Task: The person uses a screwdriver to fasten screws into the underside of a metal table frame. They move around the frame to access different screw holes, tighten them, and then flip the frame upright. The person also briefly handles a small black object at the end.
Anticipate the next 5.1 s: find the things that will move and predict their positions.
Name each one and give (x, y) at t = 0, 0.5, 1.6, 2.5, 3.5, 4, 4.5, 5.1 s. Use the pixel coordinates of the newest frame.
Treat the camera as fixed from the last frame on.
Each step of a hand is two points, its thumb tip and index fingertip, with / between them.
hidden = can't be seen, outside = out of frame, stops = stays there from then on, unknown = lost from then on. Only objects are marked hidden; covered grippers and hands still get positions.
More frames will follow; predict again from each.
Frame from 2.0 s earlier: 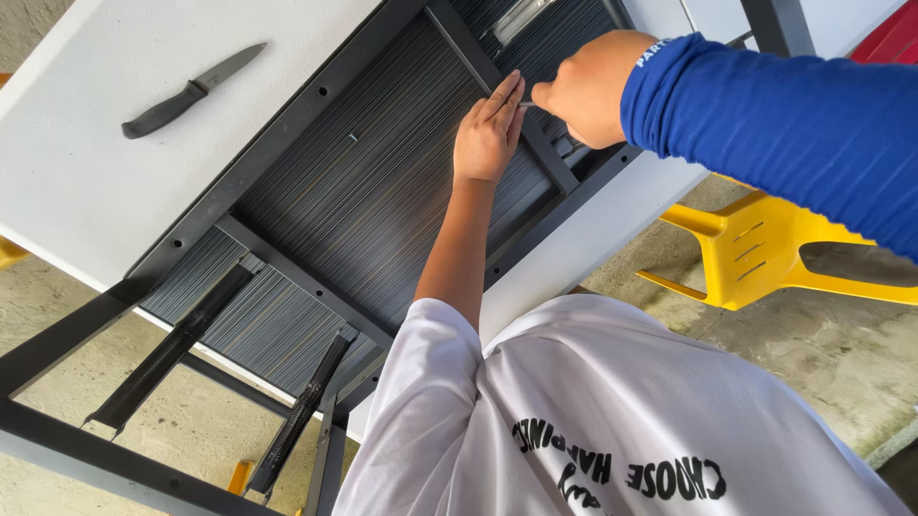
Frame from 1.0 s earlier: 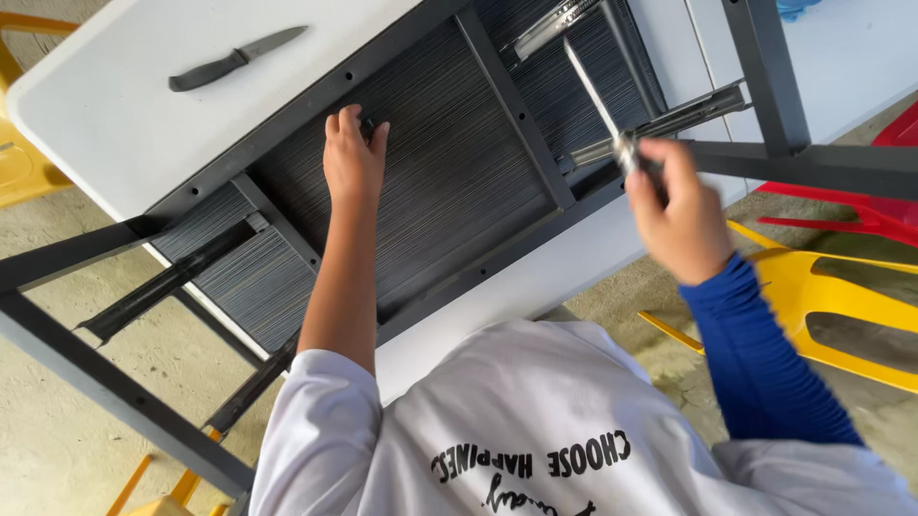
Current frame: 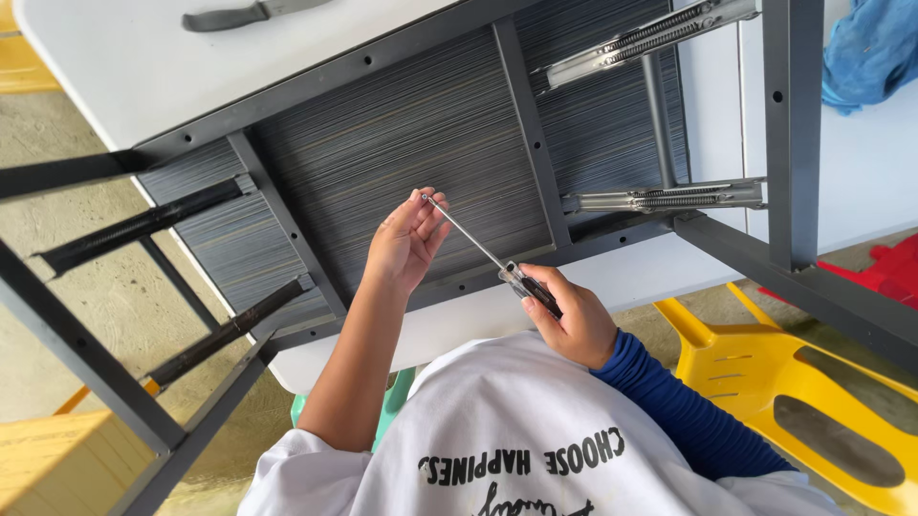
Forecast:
screwdriver with black and clear handle: (508, 271) (458, 316) (274, 290) (252, 281) hidden hidden hidden hidden
small screw: (425, 198) (383, 256) (256, 249) hidden hidden hidden hidden hidden
left hand: (416, 194)/(428, 195) (370, 247)/(386, 249) (295, 247)/(309, 229) (293, 248)/(309, 228) (283, 264)/(264, 242) (315, 244)/(314, 237) (302, 235)/(300, 226) (300, 233)/(306, 231)
right hand: (527, 299)/(525, 266) (479, 335)/(470, 308) (291, 315)/(283, 278) (264, 314)/(265, 271) (238, 282)/(259, 268) (228, 279)/(253, 262) (251, 291)/(249, 276) (262, 279)/(256, 259)

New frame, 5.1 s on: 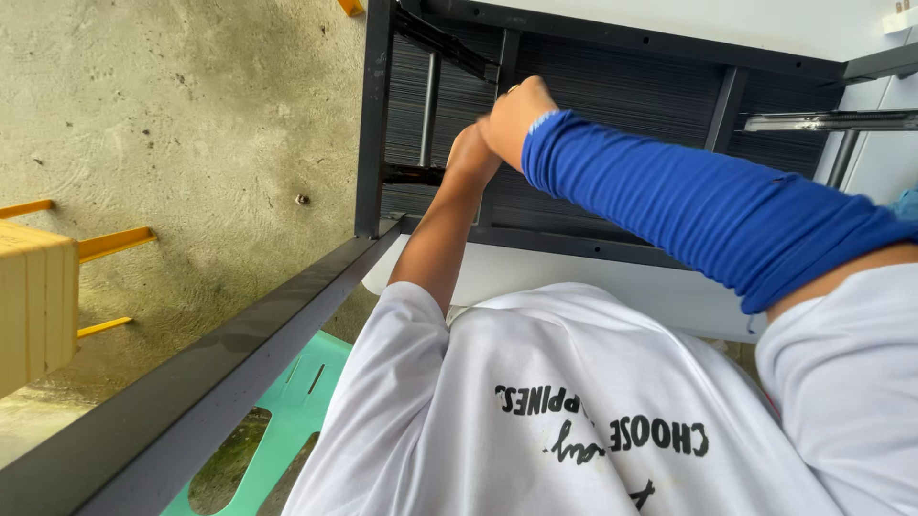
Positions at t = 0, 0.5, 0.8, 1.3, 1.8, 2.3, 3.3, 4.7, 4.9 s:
left hand: (499, 133)/(497, 136) (503, 133)/(502, 127) (502, 125)/(502, 124) (486, 134)/(477, 116) (492, 130)/(491, 140) (503, 131)/(497, 129) (495, 136)/(492, 137) (509, 125)/(501, 120) (502, 119)/(497, 123)
right hand: (511, 136)/(508, 119) (518, 142)/(513, 123) (512, 129)/(523, 120) (511, 137)/(526, 125) (508, 116)/(523, 109) (508, 140)/(506, 115) (512, 139)/(516, 126) (504, 124)/(514, 114) (513, 128)/(516, 117)

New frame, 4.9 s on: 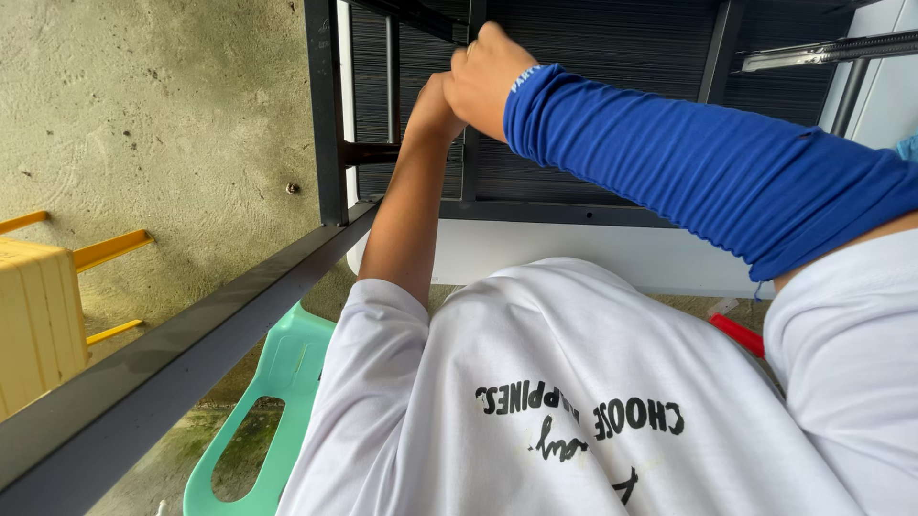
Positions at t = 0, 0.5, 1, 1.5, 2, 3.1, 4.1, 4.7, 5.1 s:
left hand: (476, 89)/(473, 94) (476, 100)/(474, 101) (471, 98)/(472, 107) (481, 98)/(470, 105) (478, 100)/(476, 98) (474, 97)/(473, 103) (473, 103)/(474, 92) (468, 107)/(474, 102) (464, 109)/(470, 114)
right hand: (485, 98)/(487, 85) (477, 103)/(482, 90) (467, 101)/(502, 83) (469, 97)/(509, 83) (471, 106)/(492, 74) (464, 87)/(501, 70) (483, 100)/(476, 72) (465, 111)/(488, 94) (478, 105)/(485, 90)

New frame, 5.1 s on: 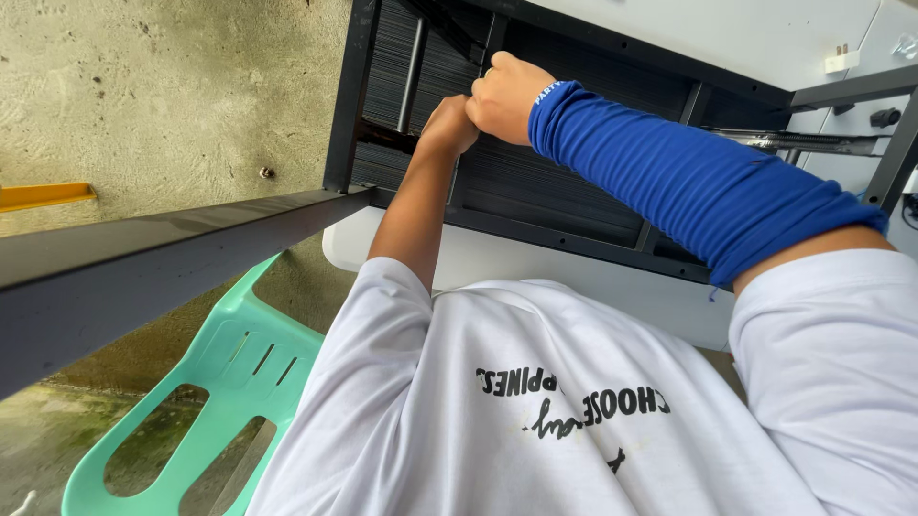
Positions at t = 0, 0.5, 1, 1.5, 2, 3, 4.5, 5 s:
screwdriver with black and clear handle: hidden hidden hidden hidden (550, 170) (701, 404) (720, 376) (749, 311)
left hand: (469, 123)/(473, 129) (486, 112)/(480, 96) (480, 120)/(482, 120) (482, 124)/(476, 122) (470, 244)/(422, 209) (655, 313)/(694, 285) (565, 258)/(567, 235) (587, 264)/(578, 240)
right hand: (487, 118)/(496, 106) (480, 114)/(495, 88) (489, 116)/(504, 119) (479, 111)/(489, 107) (561, 166)/(580, 175) (699, 424)/(688, 419) (700, 371)/(705, 384) (723, 310)/(748, 315)

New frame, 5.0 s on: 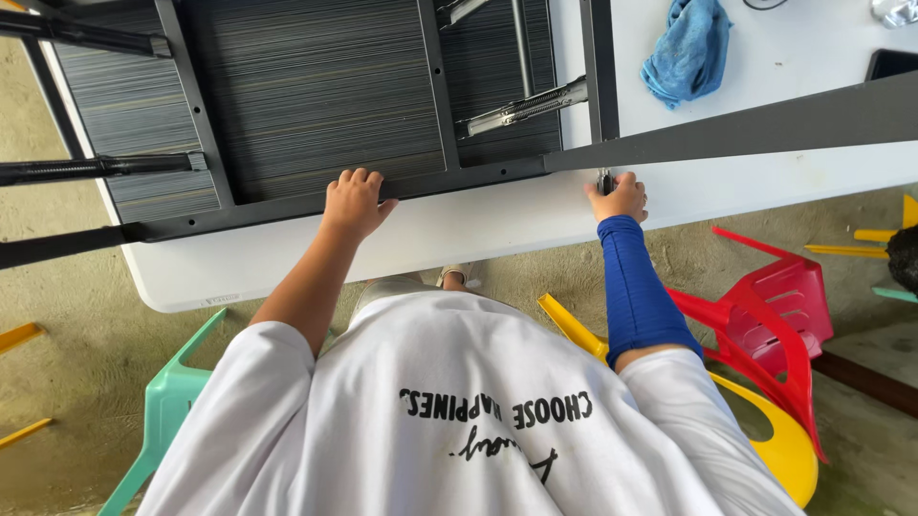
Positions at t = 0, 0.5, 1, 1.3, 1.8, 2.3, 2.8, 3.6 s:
left hand: (394, 204)/(375, 183) (413, 181)/(388, 176) (489, 138)/(433, 99) (500, 145)/(445, 91) (502, 146)/(447, 91) (500, 145)/(449, 91) (490, 139)/(441, 93) outside
right hand: (591, 189)/(617, 183) (643, 20)/(599, 44) (557, 15)/(532, 41) (498, 16)/(515, 31) (512, 12)/(505, 35) outside outside (678, 126)/(629, 108)

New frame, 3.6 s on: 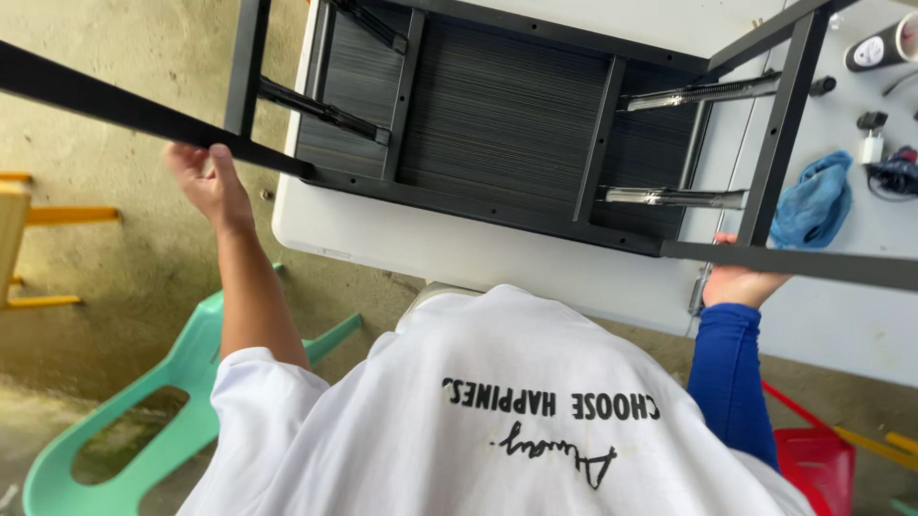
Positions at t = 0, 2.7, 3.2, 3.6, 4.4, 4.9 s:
dark table with metal frame: (502, 118) (479, 155) (476, 165) (481, 154) (489, 154) (490, 143)
left hand: (216, 142)/(198, 135) outside outside/(141, 12) (174, 88)/(174, 83) (221, 160)/(172, 162) (552, 299)/(539, 300)
right hand: (817, 259)/(769, 229) (850, 175)/(847, 182) (846, 202)/(857, 213) (751, 246)/(769, 261) (697, 264)/(696, 271) (695, 402)/(705, 386)

